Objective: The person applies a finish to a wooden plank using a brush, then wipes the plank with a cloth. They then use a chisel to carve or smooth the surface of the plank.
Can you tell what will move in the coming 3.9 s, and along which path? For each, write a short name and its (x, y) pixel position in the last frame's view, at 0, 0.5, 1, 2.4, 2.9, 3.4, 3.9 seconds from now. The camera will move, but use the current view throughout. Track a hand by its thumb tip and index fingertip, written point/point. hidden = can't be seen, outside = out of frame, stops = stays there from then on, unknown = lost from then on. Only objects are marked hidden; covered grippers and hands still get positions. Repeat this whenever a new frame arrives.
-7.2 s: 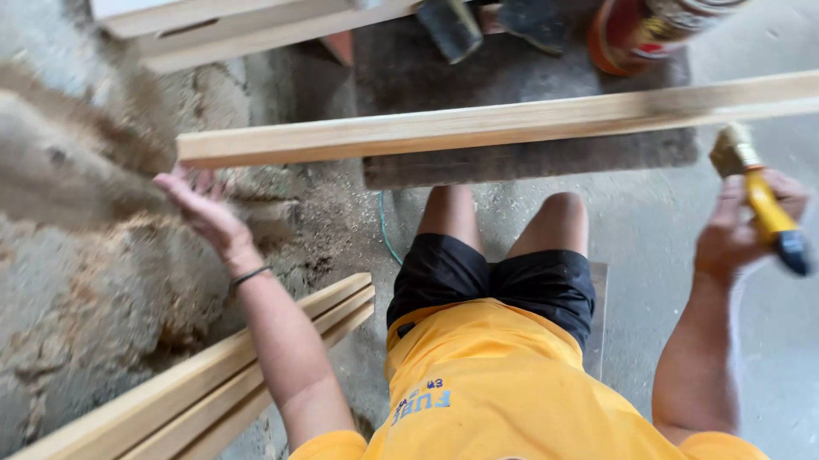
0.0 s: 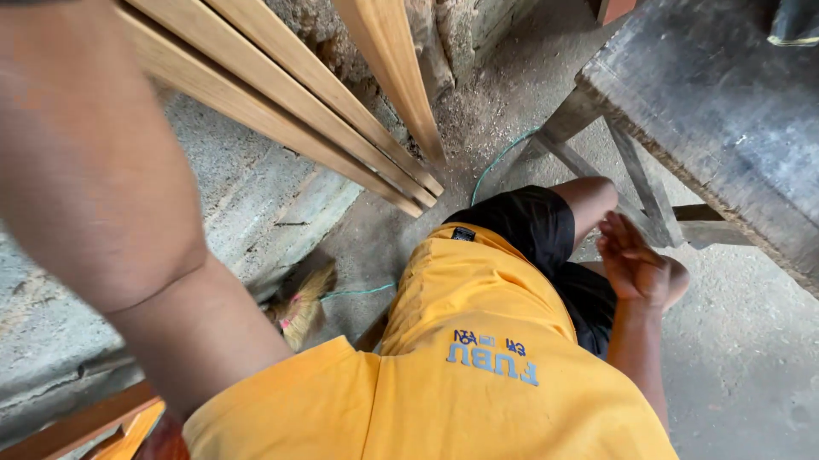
varnished wooden plank: (388, 57) (369, 57) (340, 57) (352, 40) stops
right hand: (627, 253)/(616, 217) (640, 276)/(634, 242) (645, 268)/(639, 237) (655, 263)/(649, 235) (685, 288)/(679, 263) (694, 319)/(687, 298) (698, 324)/(694, 305)

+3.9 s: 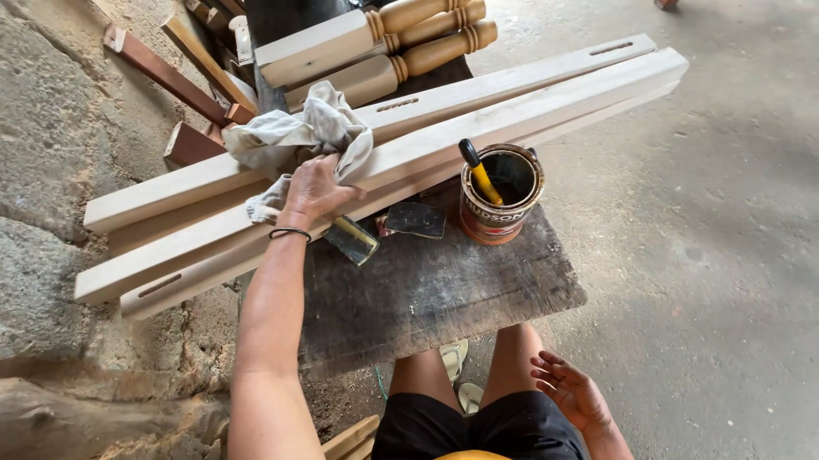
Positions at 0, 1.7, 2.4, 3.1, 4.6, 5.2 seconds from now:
stained white cloth: (301, 143) (678, 206) (493, 301) (459, 280) (617, 327) (616, 424)
pale mortised wooden plank: (397, 160) outside (562, 352) (515, 335) (474, 317) (474, 317)
left hand: (364, 193)/(340, 174) outside (539, 385)/(547, 350) (454, 318)/(447, 304) (542, 394)/(540, 362) outside/(624, 417)
right hand: (554, 369)/(540, 355) outside (722, 406)/(702, 378) (616, 354)/(622, 346) (564, 394)/(576, 369) outside/(665, 434)

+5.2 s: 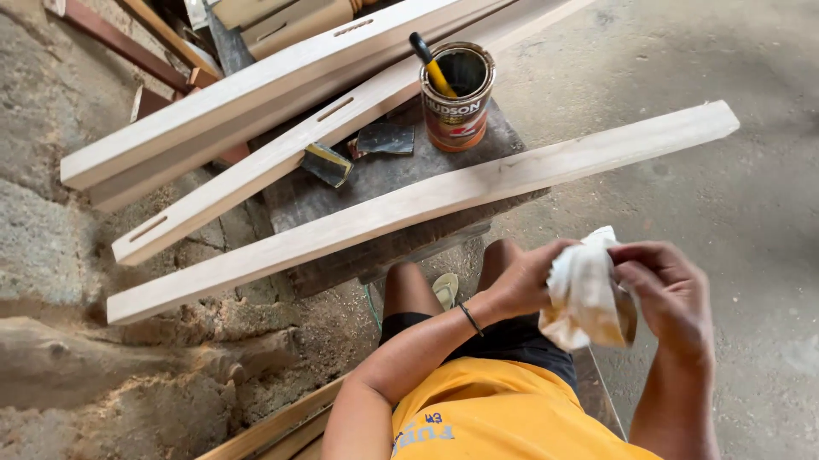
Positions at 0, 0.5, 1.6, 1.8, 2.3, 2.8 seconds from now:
stained white cloth: (589, 291) (577, 246) (700, 126) (707, 119) (504, 183) (539, 168)
pale mortised wooden plank: (442, 197) (442, 197) (454, 180) (441, 187) (436, 192) (401, 208)
left hand: (575, 293)/(584, 249) (469, 259)/(461, 202) (415, 217)/(384, 187) (379, 236)/(349, 200) (354, 247)/(329, 209) (175, 267)/(116, 277)
right hand: (622, 269)/(617, 252) (573, 244)/(593, 208) (676, 129)/(712, 109) (693, 116)/(717, 111) (506, 200)/(511, 184) (513, 175)/(540, 158)

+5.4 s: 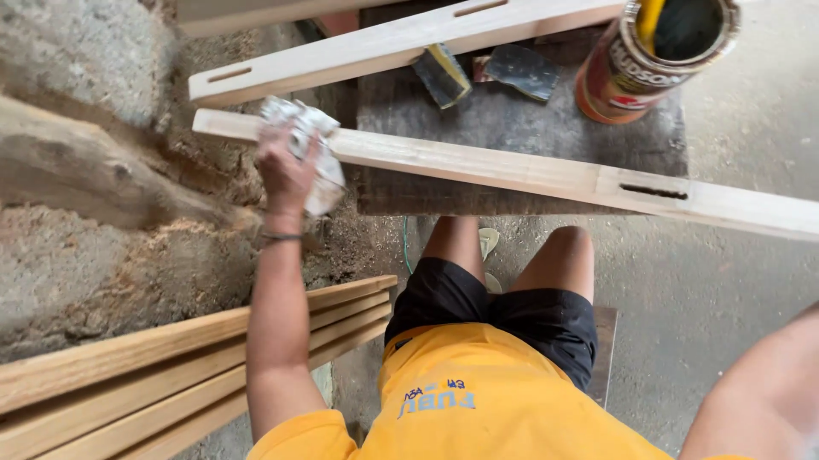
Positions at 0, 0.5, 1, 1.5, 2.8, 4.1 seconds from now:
stained white cloth: (305, 147) (607, 179) (686, 197) outside (816, 290) outside
pale mortised wooden plank: hidden (593, 175) (603, 180) (590, 184) (551, 208) (555, 177)
left hand: (321, 132)/(299, 122) (637, 205)/(638, 168) (635, 215)/(652, 134) (589, 209)/(563, 174) (528, 235)/(571, 196) (570, 204)/(582, 161)

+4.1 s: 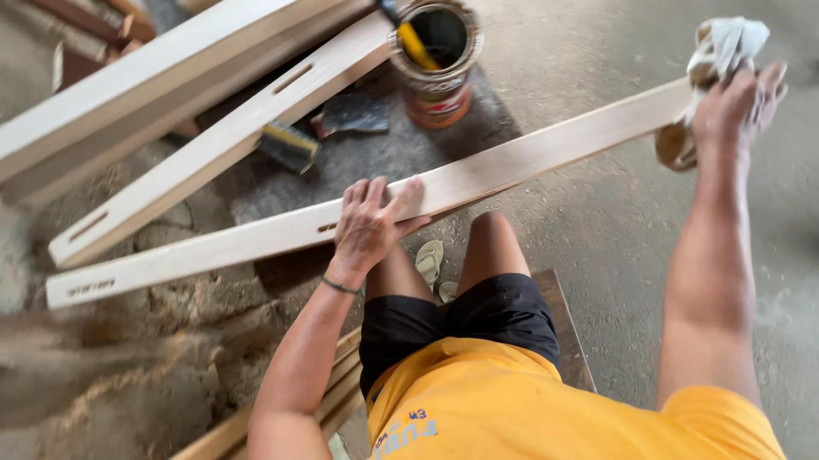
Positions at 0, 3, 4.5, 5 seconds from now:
stained white cloth: (717, 70) (347, 221) hidden hidden
pale mortised wooden plank: (403, 201) (406, 200) (437, 196) (448, 188)
left hand: (429, 216)/(416, 178) (407, 210)/(369, 180) (380, 209)/(352, 205) (397, 139)/(384, 126)
right hand: (732, 79)/(722, 83) (517, 194)/(522, 123) (579, 392)/(577, 380) (635, 212)/(627, 209)

